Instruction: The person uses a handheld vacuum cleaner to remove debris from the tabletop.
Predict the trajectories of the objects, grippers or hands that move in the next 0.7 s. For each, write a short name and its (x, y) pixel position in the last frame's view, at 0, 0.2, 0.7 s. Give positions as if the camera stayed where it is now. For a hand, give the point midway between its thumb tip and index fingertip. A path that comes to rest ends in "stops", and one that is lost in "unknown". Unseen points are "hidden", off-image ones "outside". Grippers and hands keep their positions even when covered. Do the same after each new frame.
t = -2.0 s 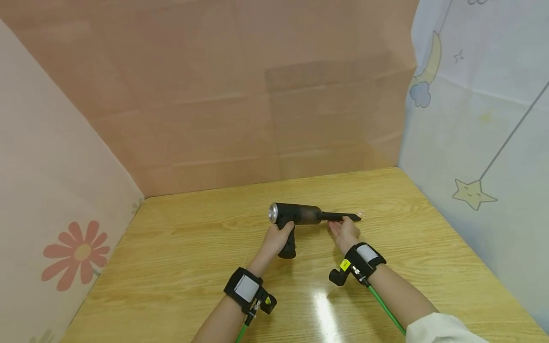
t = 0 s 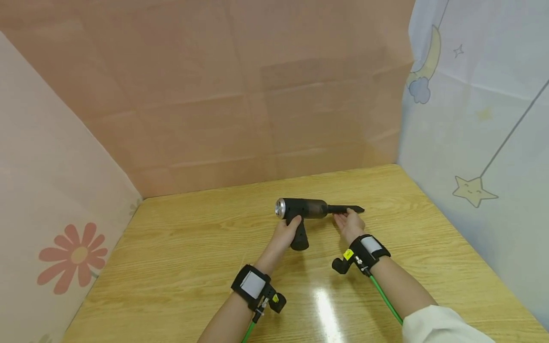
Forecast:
black handheld vacuum cleaner: (309, 209) (307, 208) (297, 208)
left hand: (303, 221) (301, 220) (290, 221)
right hand: (354, 212) (351, 211) (342, 212)

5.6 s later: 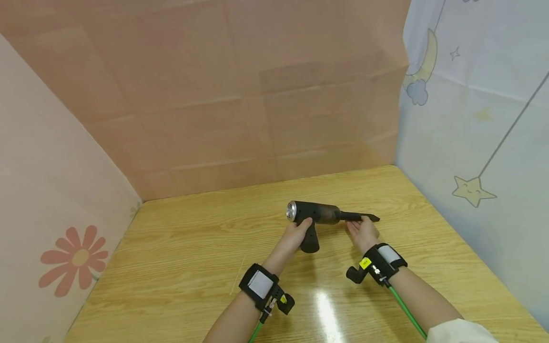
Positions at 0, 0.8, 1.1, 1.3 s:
black handheld vacuum cleaner: (320, 213) (298, 214) (291, 220) (287, 221)
left hand: (314, 222) (290, 222) (283, 231) (278, 235)
right hand: (368, 220) (345, 222) (340, 224) (337, 224)

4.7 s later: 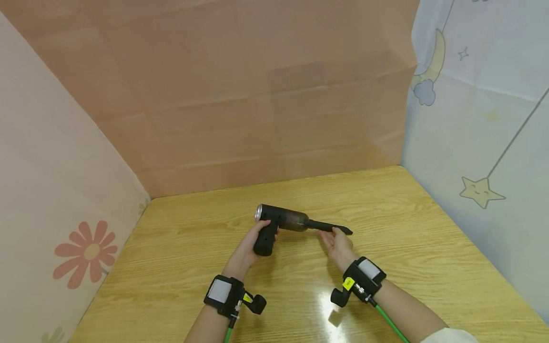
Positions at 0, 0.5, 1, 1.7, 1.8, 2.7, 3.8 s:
left hand: (275, 223) (278, 226) (276, 228) (273, 228) (273, 228) (275, 232) (272, 235)

